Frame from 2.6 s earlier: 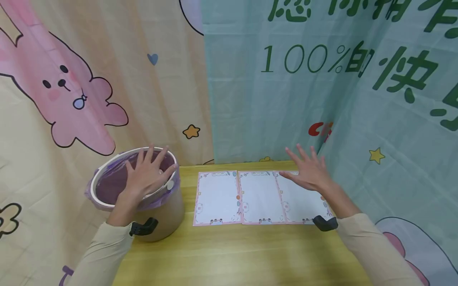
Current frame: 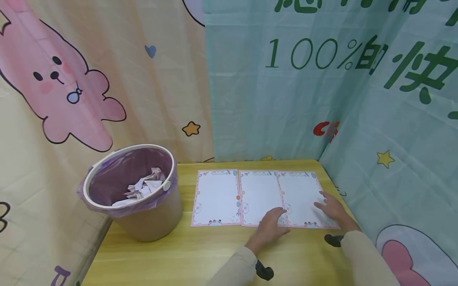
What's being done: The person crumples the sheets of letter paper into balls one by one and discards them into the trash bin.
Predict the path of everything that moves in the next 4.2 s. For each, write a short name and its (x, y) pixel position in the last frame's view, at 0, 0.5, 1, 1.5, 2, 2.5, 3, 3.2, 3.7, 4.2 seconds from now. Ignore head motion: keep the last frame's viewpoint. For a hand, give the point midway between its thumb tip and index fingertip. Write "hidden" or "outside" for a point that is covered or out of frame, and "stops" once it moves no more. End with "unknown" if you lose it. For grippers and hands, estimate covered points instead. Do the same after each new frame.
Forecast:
pink-bordered letter paper sheet: (304, 199) (304, 199) (302, 200) (302, 198) (304, 195) (304, 181) (296, 178) (291, 176) (278, 189) (266, 197)
left hand: (287, 221) (288, 227) (288, 228) (284, 225) (285, 219) (275, 207) (266, 202) (260, 200) (238, 201) (224, 200)
right hand: (318, 199) (325, 211) (326, 214) (325, 214) (330, 205) (328, 198) (317, 197) (312, 196) (310, 179) (305, 176)

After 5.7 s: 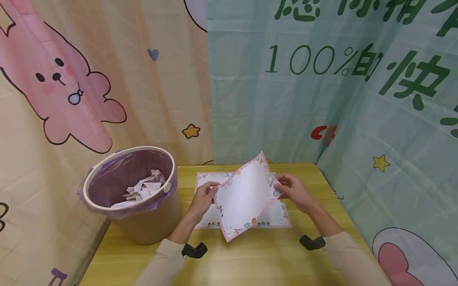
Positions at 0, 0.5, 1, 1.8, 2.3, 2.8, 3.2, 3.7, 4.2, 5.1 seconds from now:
pink-bordered letter paper sheet: (247, 196) (244, 196) (242, 197) (245, 188) (243, 190) (239, 192) (239, 193) (237, 195) (237, 198) (236, 205)
left hand: (218, 187) (223, 185) (227, 183) (234, 189) (235, 190) (233, 190) (232, 192) (228, 192) stops
right hand: (273, 184) (259, 189) (250, 194) (240, 193) (239, 192) (239, 191) (238, 195) (250, 186) (247, 185) (244, 193)

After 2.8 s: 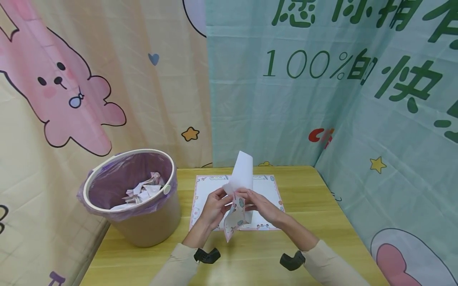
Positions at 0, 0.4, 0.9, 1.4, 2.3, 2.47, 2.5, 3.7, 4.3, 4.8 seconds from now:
pink-bordered letter paper sheet: (238, 193) (238, 194) (236, 197) (236, 199) (235, 206) (236, 207) (237, 208) (239, 202) (234, 204) (234, 201)
left hand: (232, 191) (231, 194) (227, 193) (226, 194) (228, 197) (225, 196) (224, 197) (232, 196) (227, 196) (224, 196)
right hand: (238, 193) (237, 196) (248, 188) (246, 186) (243, 195) (246, 193) (247, 193) (246, 191) (243, 197) (244, 189)

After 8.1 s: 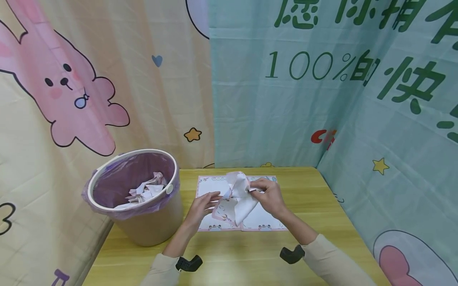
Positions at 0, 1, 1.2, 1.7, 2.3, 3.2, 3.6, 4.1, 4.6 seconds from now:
left hand: (215, 195) (225, 201) (229, 200) (227, 203) (226, 199) (225, 197) (228, 199) (231, 201) (238, 201)
right hand: (247, 189) (248, 185) (246, 187) (242, 193) (239, 203) (243, 202) (242, 206) (243, 204) (246, 202)

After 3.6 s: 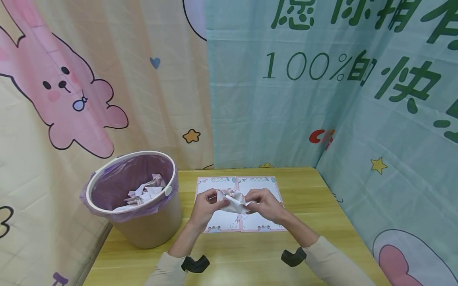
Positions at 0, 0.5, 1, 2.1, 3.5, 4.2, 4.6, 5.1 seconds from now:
pink-bordered letter paper sheet: (233, 201) (235, 201) (240, 200) (236, 199) (238, 202) (238, 204) (232, 192) (218, 181)
left hand: (226, 200) (229, 202) (236, 202) (231, 200) (235, 206) (233, 206) (227, 195) (215, 184)
right hand: (240, 207) (241, 204) (244, 203) (239, 199) (237, 202) (237, 204) (233, 193) (222, 182)

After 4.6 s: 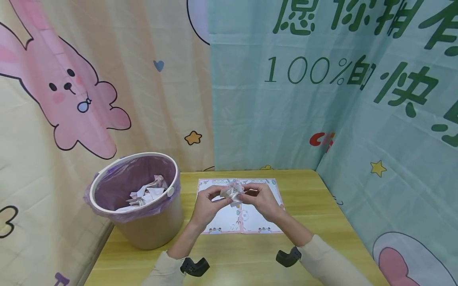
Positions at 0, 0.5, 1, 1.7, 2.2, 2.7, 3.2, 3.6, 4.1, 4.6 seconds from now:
pink-bordered letter paper sheet: (233, 193) (220, 182) (208, 176) (173, 164) (157, 160) (146, 160) (136, 165) (132, 177) (143, 198) (143, 198)
left hand: (229, 196) (217, 185) (204, 179) (104, 185) (90, 203) (91, 203) (92, 204) (92, 204) (91, 204) (85, 199)
right hand: (235, 194) (224, 183) (212, 177) (178, 165) (161, 159) (148, 160) (138, 165) (135, 166) (138, 169) (146, 166)

